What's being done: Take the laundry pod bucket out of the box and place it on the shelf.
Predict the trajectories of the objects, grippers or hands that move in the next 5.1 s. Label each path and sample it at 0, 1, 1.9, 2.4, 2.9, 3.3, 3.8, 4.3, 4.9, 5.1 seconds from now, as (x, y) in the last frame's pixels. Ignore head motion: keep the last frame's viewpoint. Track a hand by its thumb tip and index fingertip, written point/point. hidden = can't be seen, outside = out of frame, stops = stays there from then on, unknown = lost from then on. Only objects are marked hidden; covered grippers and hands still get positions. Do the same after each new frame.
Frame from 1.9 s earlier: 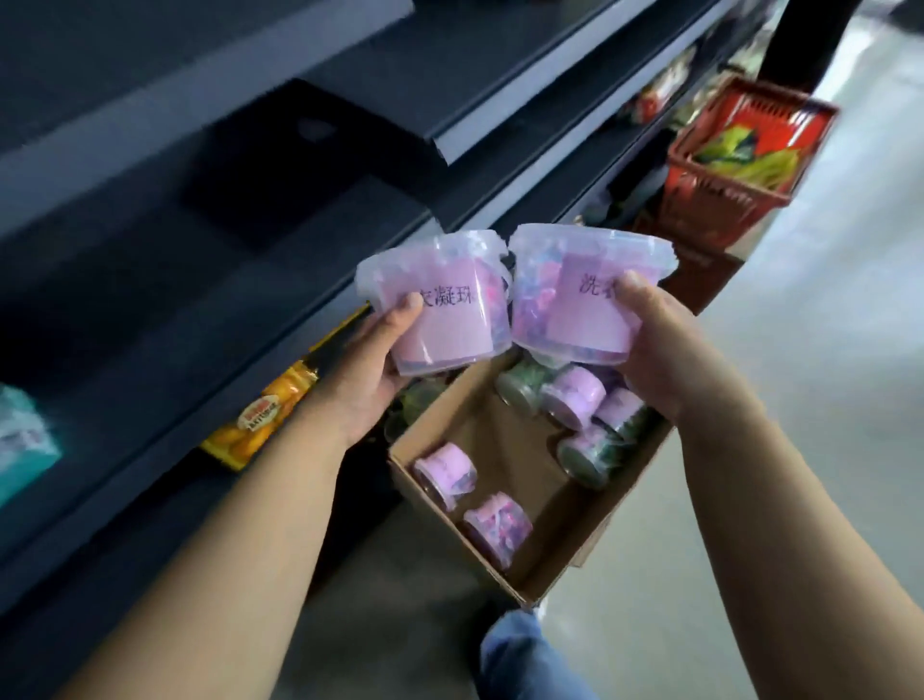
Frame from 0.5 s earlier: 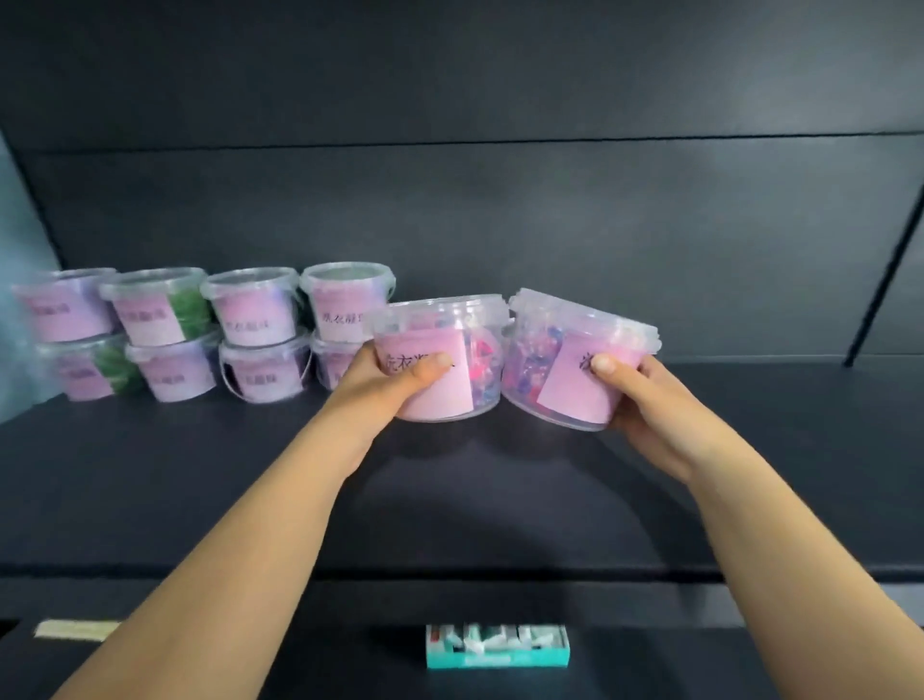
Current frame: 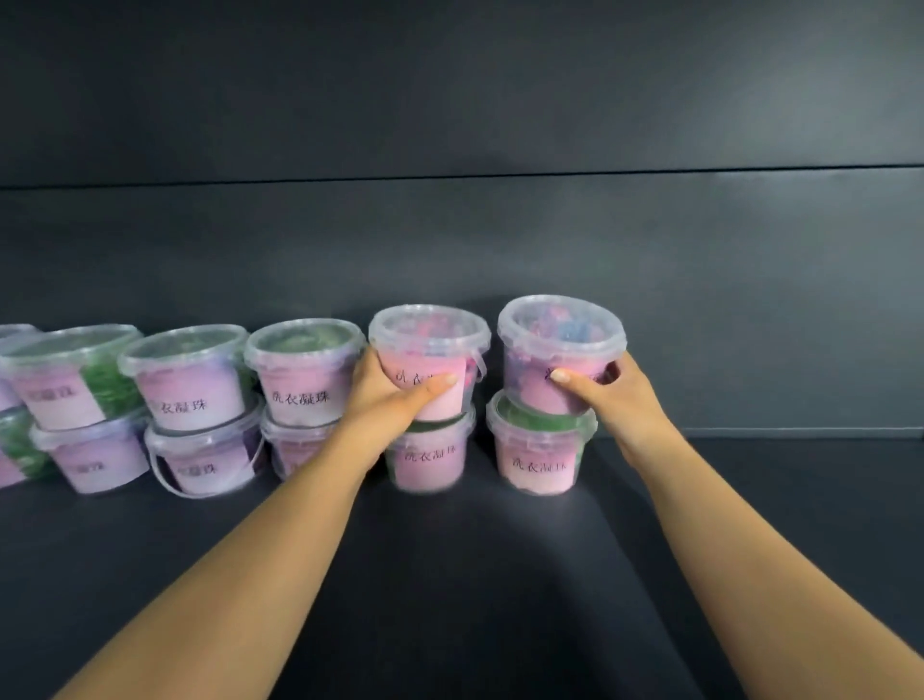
pink laundry pod bucket: (560, 354) (550, 372) stops
left hand: (464, 376)/(404, 336) (411, 430)/(397, 385) unknown
right hand: (545, 374)/(571, 336) (567, 396)/(598, 387) unknown

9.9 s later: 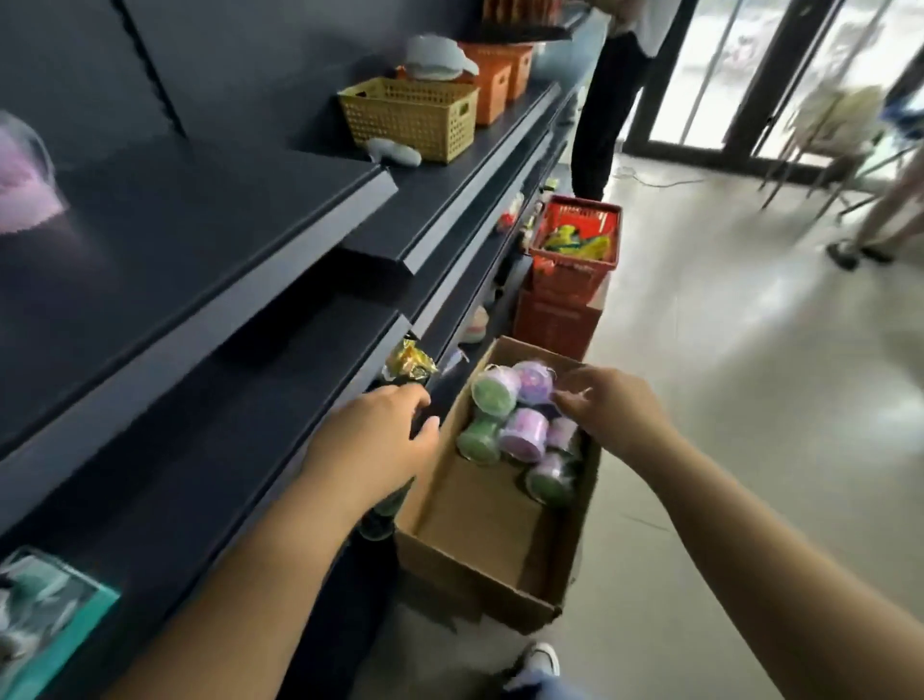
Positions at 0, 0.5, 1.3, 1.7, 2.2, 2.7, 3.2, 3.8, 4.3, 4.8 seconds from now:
green laundry pod bucket with pink label: (481, 437) (481, 437) (483, 434) (475, 453) (467, 487) (469, 484) (482, 491) (474, 487) (469, 476) (497, 411)
green laundry pod bucket with pink label: (550, 479) (550, 479) (551, 470) (552, 476) (539, 489) (528, 518) (526, 511) (522, 499) (524, 475) (550, 394)
left hand: (439, 402)/(432, 386) (495, 467)/(492, 476) (485, 426)/(472, 449) (474, 452)/(467, 461) (468, 492)/(455, 483) (481, 477)/(457, 482) (479, 493)/(466, 481) (490, 473)/(454, 493) (483, 463)/(462, 488) (508, 407)/(490, 407)
right hand: (549, 391)/(549, 390) (590, 445)/(596, 454) (545, 460)/(575, 492) (547, 476)/(570, 498) (541, 497)/(540, 500) (535, 504)/(540, 516) (528, 512)/(534, 509) (520, 479)/(532, 531) (526, 470)/(527, 472) (564, 377)/(537, 386)

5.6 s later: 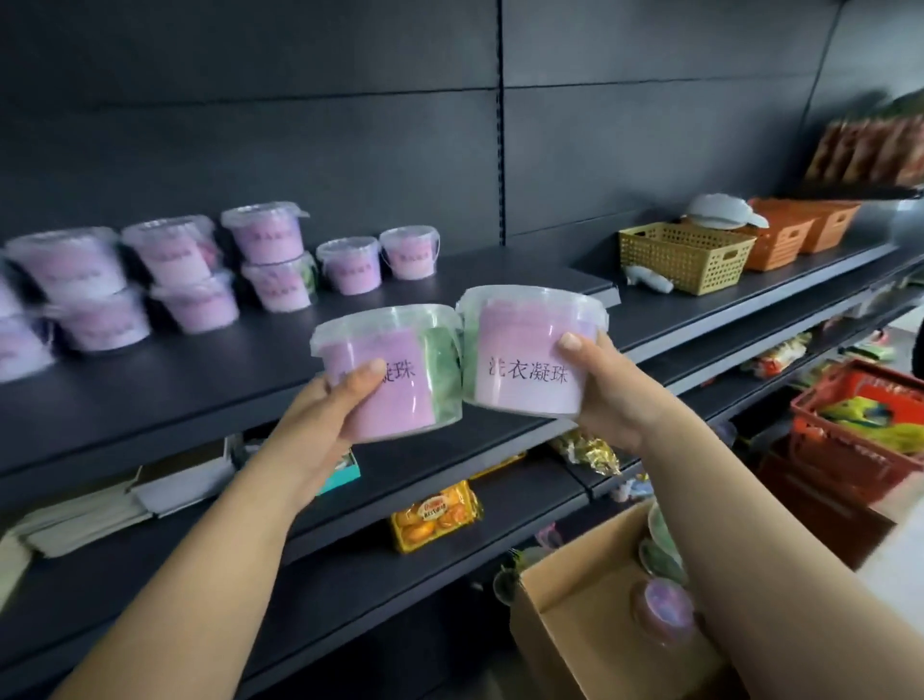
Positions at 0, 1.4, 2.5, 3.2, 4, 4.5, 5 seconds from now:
green laundry pod bucket with pink label: (391, 371) (345, 205) (347, 207) (346, 215) (335, 219) hidden hidden
green laundry pod bucket with pink label: (531, 349) (402, 181) (402, 189) (407, 194) (379, 208) hidden hidden
left hand: (386, 391)/(396, 363) (366, 214)/(333, 209) (363, 216)/(329, 211) (364, 236)/(330, 233) (501, 349)/(508, 358) (620, 466)/(623, 480) (632, 568)/(640, 576)
right hand: (561, 354)/(521, 319) (409, 196)/(419, 192) (414, 213)/(412, 207) (414, 215)/(415, 215) (571, 391)/(578, 395) (742, 583)/(749, 605) (759, 594)/(768, 616)

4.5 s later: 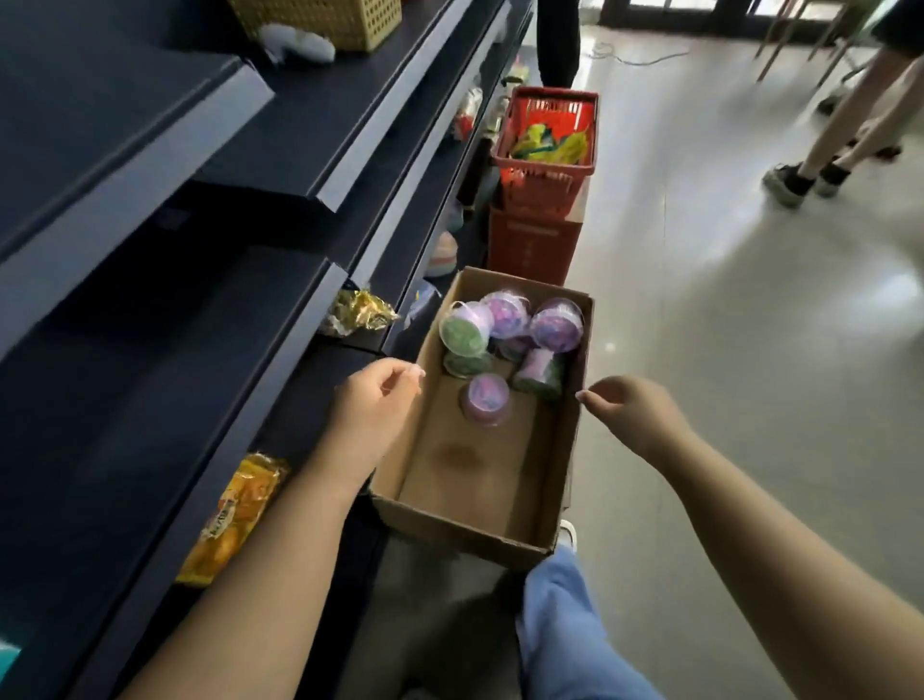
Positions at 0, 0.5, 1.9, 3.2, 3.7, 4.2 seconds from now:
green laundry pod bucket with pink label: (466, 328) (466, 328) (464, 337) (445, 449) (439, 445) (417, 342)
green laundry pod bucket with pink label: (539, 372) (539, 372) (534, 383) (513, 454) (509, 423) (476, 312)
left hand: (417, 361)/(428, 374) (460, 408)/(470, 411) (465, 327)/(454, 339) (461, 448)/(420, 461) (452, 436)/(430, 450) (435, 346)/(415, 351)
right hand: (575, 391)/(582, 401) (552, 353)/(561, 363) (535, 369)/(534, 379) (510, 450)/(530, 435) (503, 413)/(515, 436) (505, 311)/(475, 334)

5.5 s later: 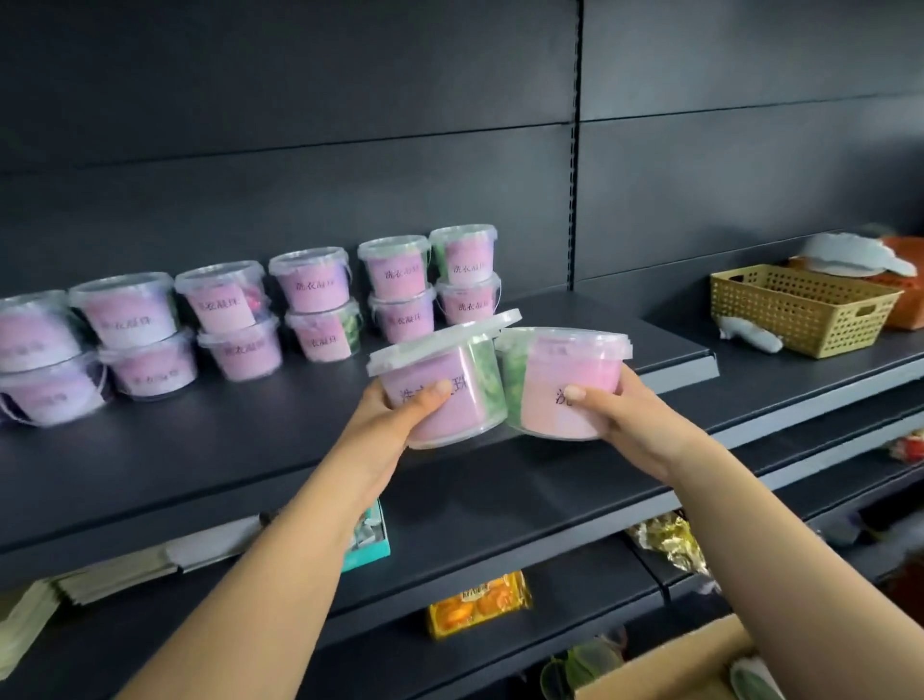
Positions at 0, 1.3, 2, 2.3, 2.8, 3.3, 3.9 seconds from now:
green laundry pod bucket with pink label: (440, 385) (530, 287) stops
green laundry pod bucket with pink label: (562, 381) (598, 282) (594, 279) (606, 280) (593, 299) (479, 316) (331, 347)
left hand: (452, 390)/(437, 362) (551, 297)/(508, 286) (546, 298)/(495, 287) (548, 296)/(496, 286) (546, 288)/(533, 291) (496, 315)/(437, 283) (333, 346)/(291, 319)
right hand: (550, 403)/(539, 362) (585, 295)/(609, 281) (583, 294)/(604, 280) (595, 293)/(619, 285) (593, 323)/(605, 301) (487, 339)/(485, 306) (368, 354)/(369, 337)

